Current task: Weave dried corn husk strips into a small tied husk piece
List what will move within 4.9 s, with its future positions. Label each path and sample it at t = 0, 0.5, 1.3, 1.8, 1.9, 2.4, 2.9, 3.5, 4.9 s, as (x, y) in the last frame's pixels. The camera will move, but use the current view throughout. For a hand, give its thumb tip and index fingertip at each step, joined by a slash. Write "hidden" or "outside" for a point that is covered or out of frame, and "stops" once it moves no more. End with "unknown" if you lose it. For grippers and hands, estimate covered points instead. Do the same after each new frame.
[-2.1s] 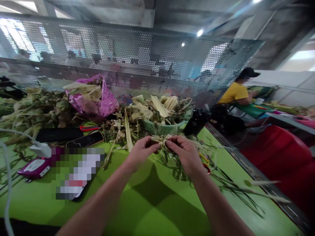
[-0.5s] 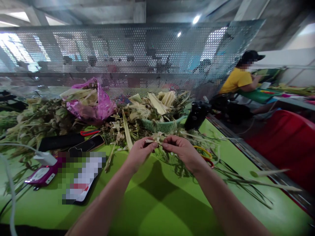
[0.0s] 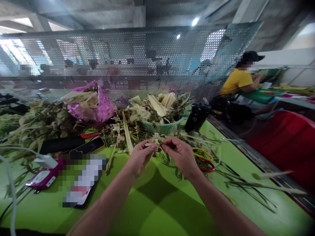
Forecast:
small woven corn husk piece: (157, 142) (159, 147) (155, 143) (150, 140) (150, 139) (149, 139) (150, 142) (150, 143) (149, 138)
scissors with red and yellow handles: (199, 157) (199, 157) (188, 155) (186, 153) (187, 153) (205, 149) (185, 154) (181, 155) (180, 157)
left hand: (159, 145)/(155, 145) (162, 152)/(159, 151) (155, 146)/(152, 145) (149, 142)/(147, 141) (148, 142)/(146, 141) (148, 142)/(147, 143) (153, 147)/(150, 147) (154, 149)/(152, 150) (148, 140)/(145, 138)
right hand: (162, 146)/(163, 148) (165, 142)/(165, 146) (185, 144)/(182, 143) (198, 160)/(187, 148) (197, 159)/(187, 148) (200, 154)/(195, 140) (180, 159)/(174, 142) (177, 160)/(169, 146) (177, 158)/(169, 152)

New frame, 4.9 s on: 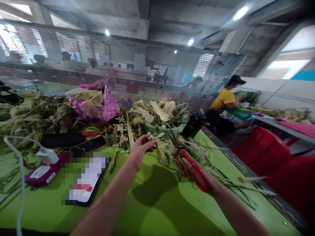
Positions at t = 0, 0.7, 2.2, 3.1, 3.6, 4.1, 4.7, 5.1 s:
small woven corn husk piece: (157, 140) (158, 141) (148, 133) (147, 133) (147, 133) (146, 132) (153, 139) (159, 143)
scissors with red and yellow handles: (185, 157) (174, 159) (171, 166) (166, 164) (165, 164) (167, 164) (195, 164) (195, 164)
left hand: (156, 141)/(152, 139) (160, 144)/(155, 142) (149, 138)/(141, 137) (149, 138)/(141, 137) (149, 138)/(141, 138) (149, 138)/(140, 137) (156, 141)/(152, 137) (161, 145)/(156, 142)
right hand: (182, 159)/(172, 154) (170, 157)/(165, 154) (165, 165)/(162, 165) (161, 165)/(159, 165) (159, 165)/(158, 164) (160, 165)/(159, 166) (195, 159)/(191, 154) (164, 149)/(163, 146)

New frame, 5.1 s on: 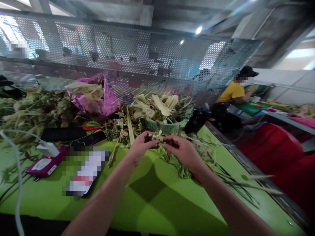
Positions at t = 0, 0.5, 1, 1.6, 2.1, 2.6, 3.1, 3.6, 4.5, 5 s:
small woven corn husk piece: (159, 138) (156, 144) (158, 143) (156, 148) (155, 148) (155, 149) (154, 149) (154, 149) (155, 148) (151, 144)
left hand: (160, 141)/(156, 137) (157, 139)/(154, 143) (160, 140)/(155, 143) (158, 144)/(155, 146) (162, 142)/(158, 144) (160, 143)/(156, 144) (159, 143)/(156, 143) (159, 143)/(155, 142) (159, 145)/(156, 142) (155, 140)/(151, 140)
right hand: (164, 144)/(162, 142) (160, 149)/(159, 150) (160, 149)/(160, 149) (159, 156)/(161, 158) (160, 155)/(156, 151) (161, 151)/(159, 149) (161, 150)/(159, 147) (160, 151)/(159, 151) (161, 151)/(161, 148) (158, 158)/(159, 160)

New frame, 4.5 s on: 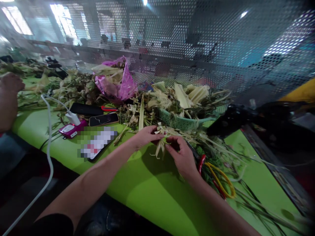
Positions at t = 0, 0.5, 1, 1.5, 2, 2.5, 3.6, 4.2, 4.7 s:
small woven corn husk piece: (161, 139) (158, 134) (158, 133) (160, 137) (159, 137) (166, 137) (171, 136) stops
left hand: (167, 137)/(165, 134) (163, 131)/(160, 130) (163, 130)/(161, 128) (165, 133)/(164, 131) (167, 136)/(163, 135) (168, 142)/(165, 137) (174, 141)/(169, 138) (173, 141)/(168, 139) (172, 135)/(170, 138)
right hand: (168, 144)/(168, 141) (161, 150)/(163, 152) (165, 150)/(168, 154) (165, 145)/(165, 148) (166, 145)/(165, 145) (170, 140)/(171, 134) (176, 138)/(176, 140) (176, 138)/(176, 139) (179, 136)/(181, 137)

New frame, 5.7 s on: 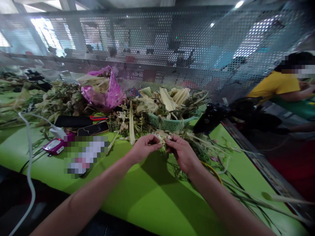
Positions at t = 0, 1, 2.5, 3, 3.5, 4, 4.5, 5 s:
left hand: (164, 146)/(161, 145) (163, 144)/(162, 145) (163, 142)/(161, 143) (163, 144)/(161, 142) (161, 139)/(159, 138) (161, 139)/(158, 140) (159, 139)/(156, 142) (159, 141)/(158, 139)
right hand: (166, 139)/(167, 142) (167, 138)/(167, 140) (168, 138)/(167, 139) (166, 138)/(167, 140) (165, 139)/(166, 143) (163, 140)/(165, 142) (161, 142)/(161, 141) (158, 144)/(159, 143)

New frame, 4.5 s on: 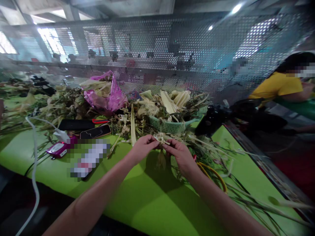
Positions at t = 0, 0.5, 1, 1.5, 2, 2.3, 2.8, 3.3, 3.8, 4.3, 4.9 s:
left hand: (160, 141)/(157, 145) (160, 144)/(159, 142) (160, 140)/(156, 141) (159, 140)/(156, 140) (161, 143)/(157, 140) (161, 144)/(157, 143) (162, 147)/(160, 145) stops
right hand: (162, 145)/(162, 144) (160, 147)/(160, 146) (159, 148)/(160, 147) (159, 148)/(160, 149) (163, 145)/(165, 146) (162, 146)/(166, 148) (163, 144)/(163, 143) (167, 141)/(169, 145) (167, 141)/(167, 141) (167, 141)/(167, 142) (165, 145)/(164, 142)

